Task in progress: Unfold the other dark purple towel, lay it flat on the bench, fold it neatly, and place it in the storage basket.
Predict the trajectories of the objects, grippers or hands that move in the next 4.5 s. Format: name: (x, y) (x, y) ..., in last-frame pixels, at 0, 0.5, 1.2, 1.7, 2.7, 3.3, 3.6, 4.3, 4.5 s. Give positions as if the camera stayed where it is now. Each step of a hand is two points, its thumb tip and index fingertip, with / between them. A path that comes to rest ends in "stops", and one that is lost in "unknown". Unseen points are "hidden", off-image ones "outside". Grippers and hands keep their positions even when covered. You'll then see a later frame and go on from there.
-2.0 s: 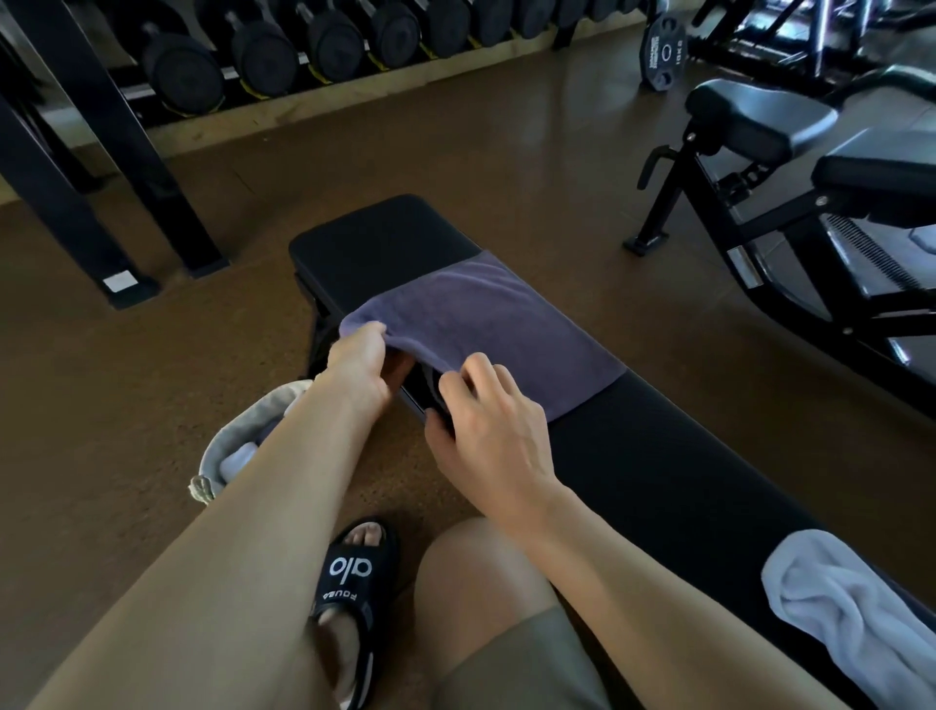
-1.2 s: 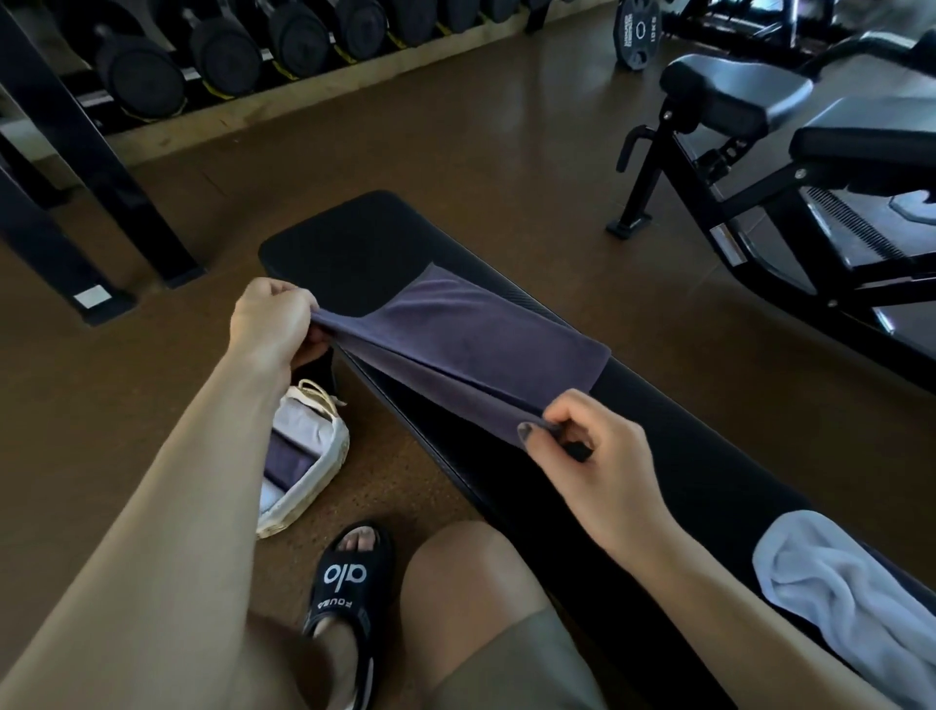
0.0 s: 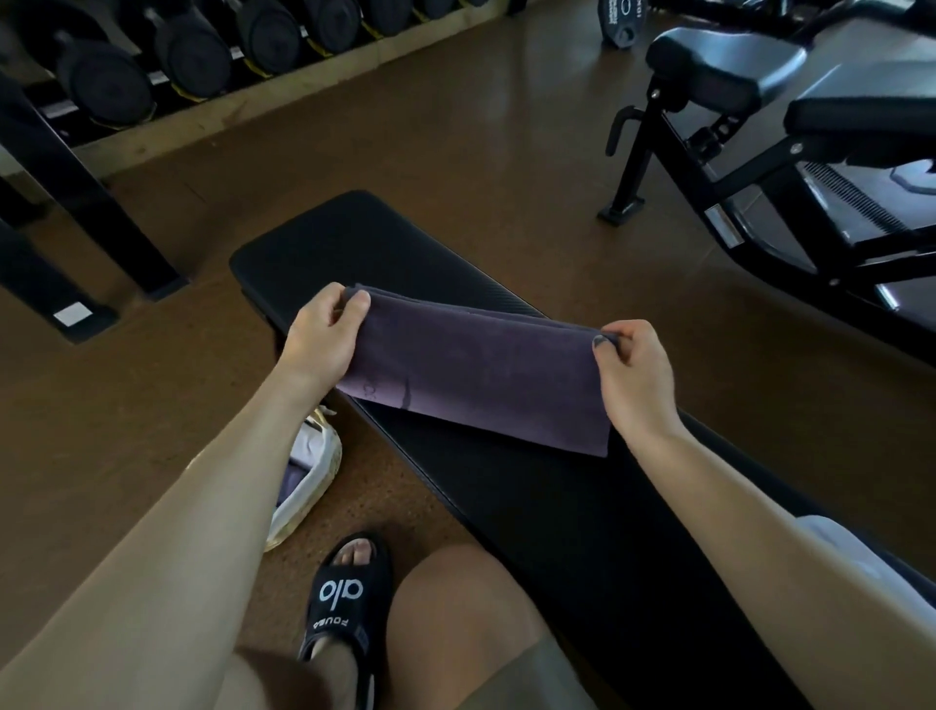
left hand: (366, 290)/(367, 317) (377, 336)/(370, 349) (376, 314)/(374, 328) (375, 307)/(371, 322) (375, 361)/(379, 342) (444, 381)/(440, 340) (481, 372)/(486, 330) (429, 350)/(424, 319) (473, 372)/(483, 339)
right hand: (603, 336)/(606, 324) (598, 344)/(603, 328) (606, 332)/(610, 316) (605, 320)/(609, 315) (522, 397)/(540, 352) (521, 401)/(537, 355) (481, 361)/(484, 324) (513, 366)/(523, 336) (483, 377)/(482, 335)

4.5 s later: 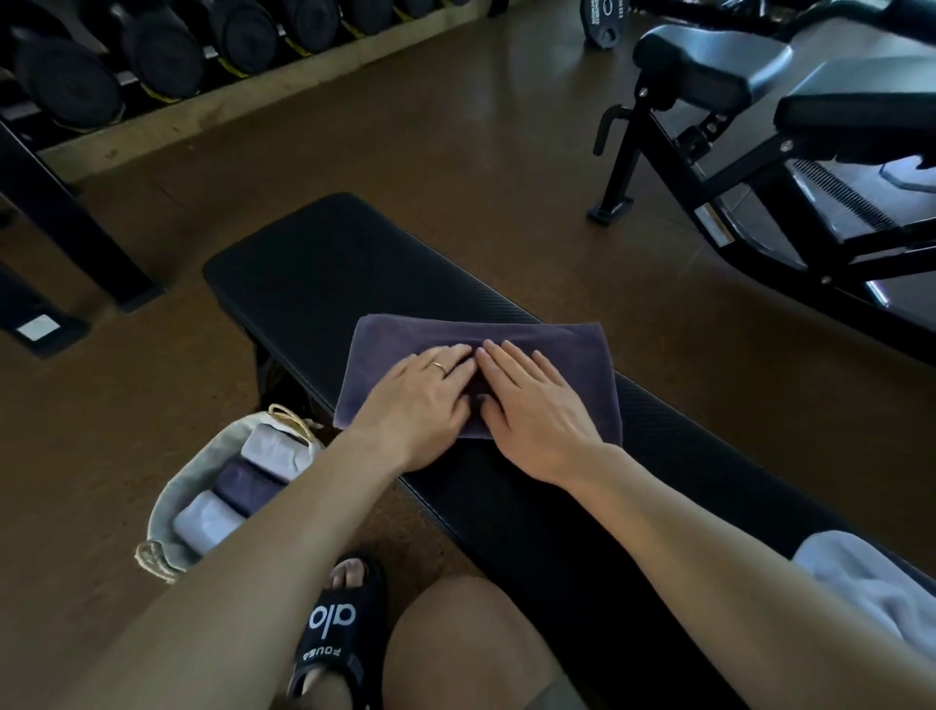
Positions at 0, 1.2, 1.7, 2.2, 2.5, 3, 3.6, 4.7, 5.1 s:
dark purple towel: (477, 378) (480, 384) (475, 381) (477, 378) (469, 379) (479, 375) (480, 407) (466, 385) (460, 380)
left hand: (470, 384)/(479, 348) (464, 385)/(465, 348) (464, 386)/(461, 338) (444, 374)/(430, 326) (373, 364)/(349, 322) (559, 455)/(540, 418) (631, 573)/(577, 488) (486, 436)/(504, 420) (519, 423)/(492, 399)
right hand: (481, 390)/(478, 344) (488, 314)/(488, 326) (470, 366)/(462, 347) (480, 377)/(478, 333) (536, 365)/(552, 325) (586, 347)/(602, 307) (605, 418)/(587, 379) (564, 375)/(556, 375) (538, 364)/(538, 373)

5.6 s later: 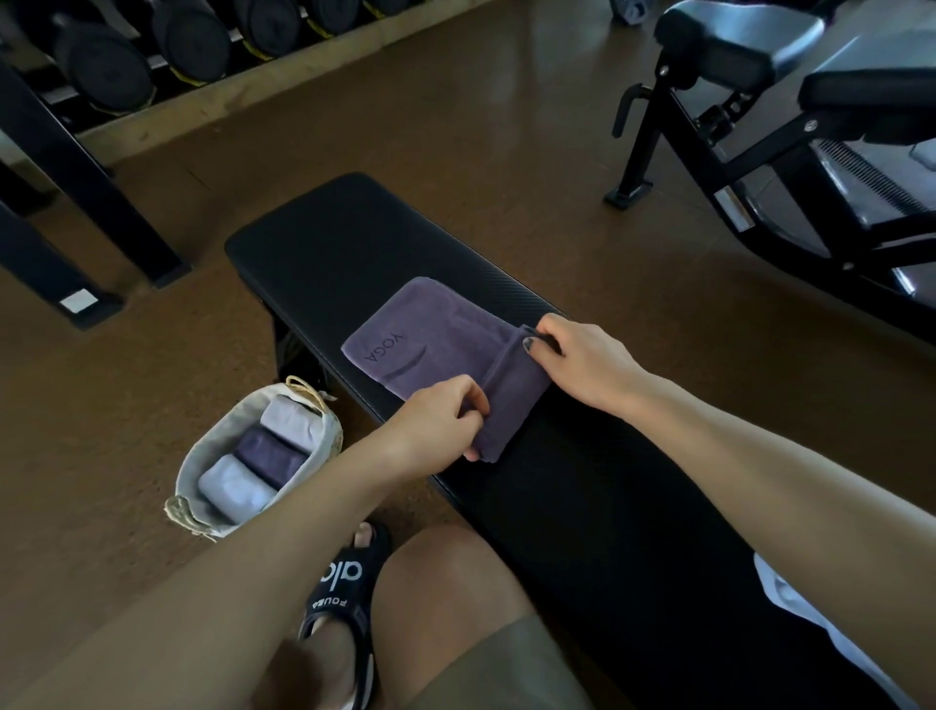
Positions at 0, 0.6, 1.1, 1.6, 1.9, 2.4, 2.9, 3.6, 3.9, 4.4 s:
dark purple towel: (456, 357) (457, 355) (455, 351) (446, 344) (434, 339) (433, 339) (421, 326) (430, 341) (417, 341) (417, 337)
left hand: (477, 408)/(493, 408) (488, 408)/(472, 391) (527, 427)/(503, 402) (497, 402)/(483, 384) (436, 376)/(439, 382) (417, 364)/(419, 358) (456, 375)/(452, 353) (397, 376)/(393, 367) (364, 344)/(370, 345) (380, 328)/(365, 345)
right hand: (528, 337)/(533, 347) (536, 349)/(543, 333) (555, 373)/(521, 355) (542, 365)/(513, 342) (508, 314)/(496, 318) (494, 307)/(502, 316) (493, 336)/(471, 326) (476, 352)/(469, 332) (443, 300)/(462, 319) (443, 301)/(479, 296)

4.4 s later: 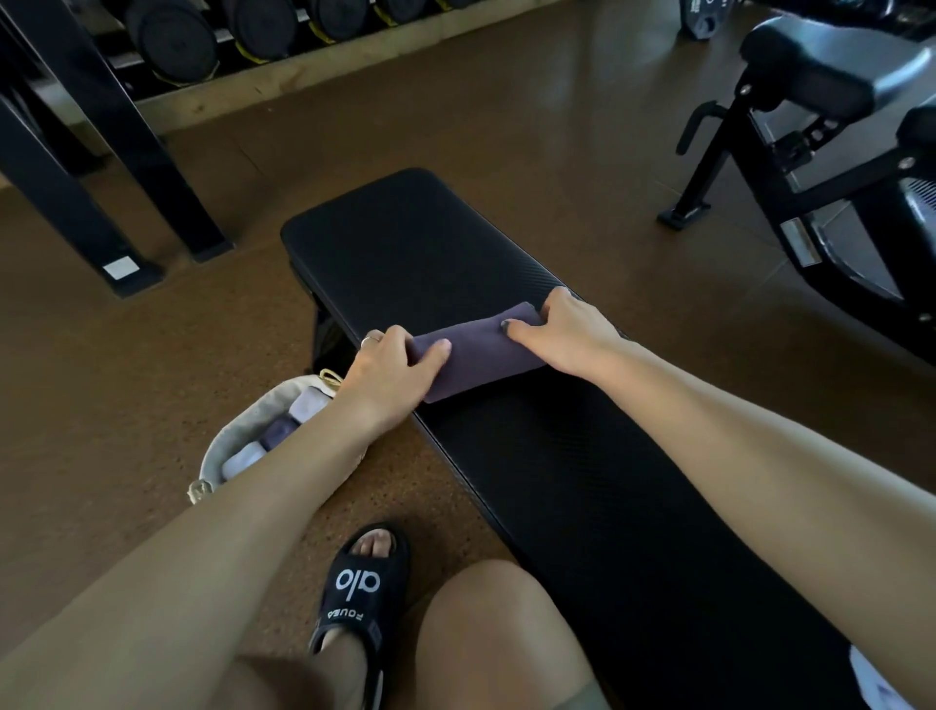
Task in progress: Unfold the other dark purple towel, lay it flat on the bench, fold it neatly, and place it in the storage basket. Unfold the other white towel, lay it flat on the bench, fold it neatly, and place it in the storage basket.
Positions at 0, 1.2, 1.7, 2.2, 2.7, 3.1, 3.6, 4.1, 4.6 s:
dark purple towel: (477, 353) (208, 392) (265, 424) (310, 433) (303, 430) stops
white towel: (877, 685) hidden hidden hidden hidden hidden outside outside outside
left hand: (440, 339)/(420, 354) (177, 366)/(181, 354) (244, 394)/(227, 382) (296, 410)/(282, 401) (291, 390)/(281, 377) (328, 294)/(321, 284) outside/(926, 612) outside/(909, 563) (787, 533)/(798, 540)
right hand: (508, 317)/(543, 313) (275, 410)/(271, 403) (292, 446)/(294, 430) (323, 443)/(323, 419) (318, 435)/(319, 400) (332, 359)/(333, 351) outside outside/(932, 668) outside/(897, 522)

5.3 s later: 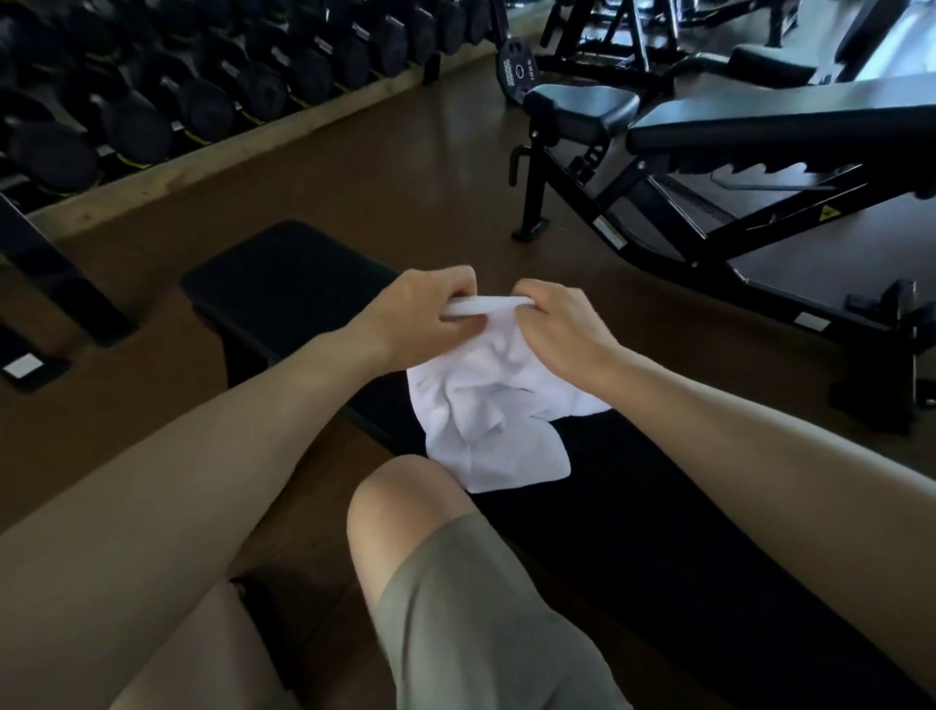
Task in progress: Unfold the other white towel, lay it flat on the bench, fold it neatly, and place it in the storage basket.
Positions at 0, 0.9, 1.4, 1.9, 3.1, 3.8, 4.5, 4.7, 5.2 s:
white towel: (490, 398) (512, 255) (481, 377) (488, 402) (436, 414) (436, 396) stops
left hand: (476, 316)/(460, 318) (302, 165)/(314, 171) (294, 368)/(310, 356) (284, 408)/(292, 375) (289, 348)/(274, 355) (239, 319)/(243, 317) (321, 321)/(312, 298) (320, 323)/(304, 299) (316, 320)/(284, 299)
right hand: (536, 313)/(537, 323) (657, 202)/(649, 165) (519, 457)/(516, 441) (467, 509)/(468, 488) (357, 307)/(355, 283) (344, 283)/(349, 267) (331, 301)/(321, 286) (355, 286)/(352, 267) (338, 286)/(334, 269)

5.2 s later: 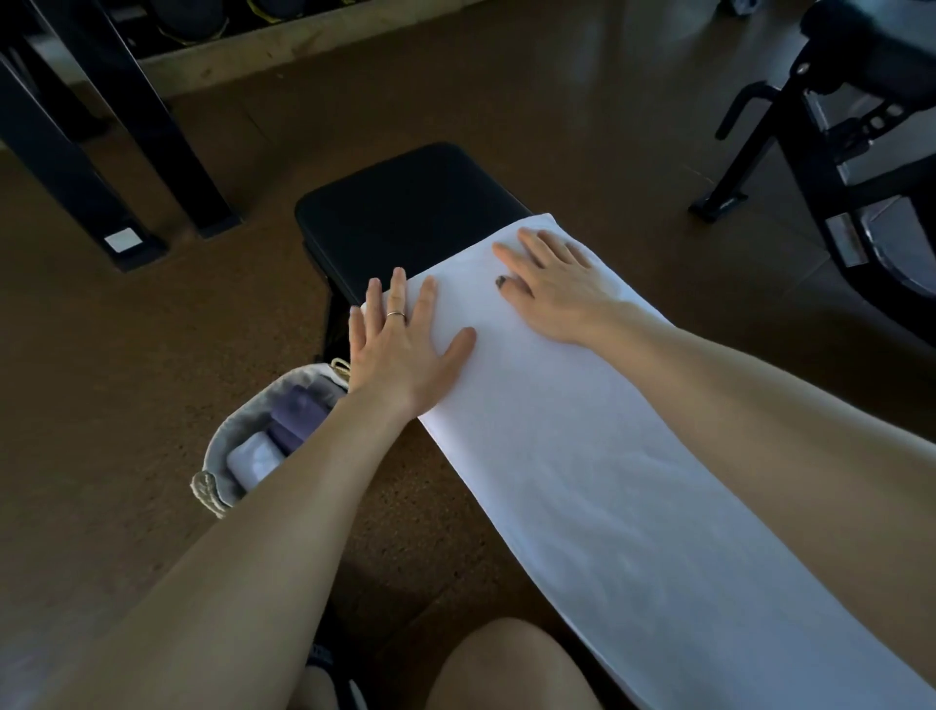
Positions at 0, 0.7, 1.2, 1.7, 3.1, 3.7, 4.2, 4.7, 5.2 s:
white towel: (603, 483) (619, 497) (651, 481) (676, 500) (729, 606) (737, 584) (735, 573) (732, 568) (692, 526)
left hand: (466, 324)/(425, 275) (455, 321)/(416, 272) (584, 465)/(561, 392) outside/(774, 614) outside outside outside/(776, 612) (734, 659)/(743, 571) outside/(788, 581)
right hand: (506, 275)/(499, 241) (515, 300)/(518, 252) (762, 500)/(772, 440) (898, 575)/(901, 514) outside (916, 688)/(921, 592) outside outside outside

